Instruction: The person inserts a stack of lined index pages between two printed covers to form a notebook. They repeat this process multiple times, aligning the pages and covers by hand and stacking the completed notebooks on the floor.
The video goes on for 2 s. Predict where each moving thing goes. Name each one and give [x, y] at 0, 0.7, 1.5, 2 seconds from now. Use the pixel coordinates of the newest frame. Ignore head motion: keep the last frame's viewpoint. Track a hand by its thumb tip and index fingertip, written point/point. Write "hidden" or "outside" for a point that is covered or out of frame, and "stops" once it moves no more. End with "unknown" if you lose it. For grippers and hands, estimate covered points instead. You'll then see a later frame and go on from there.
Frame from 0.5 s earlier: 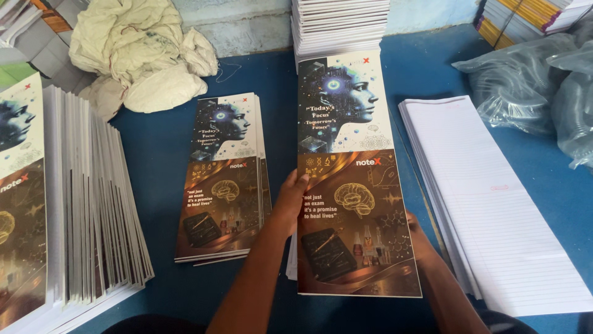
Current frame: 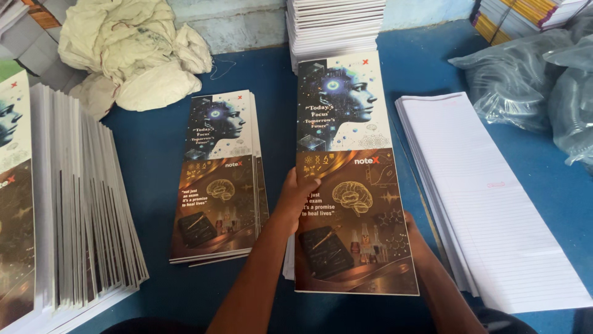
notebook with printed blue and brown cover: [349, 173] [344, 192] [344, 192] [340, 188]
left hand: [315, 177]/[311, 168] [316, 203]/[310, 195] [318, 204]/[317, 204] [317, 238]/[318, 230]
right hand: [383, 224]/[389, 206] [374, 226]/[376, 204] [375, 217]/[373, 211] [370, 219]/[371, 212]

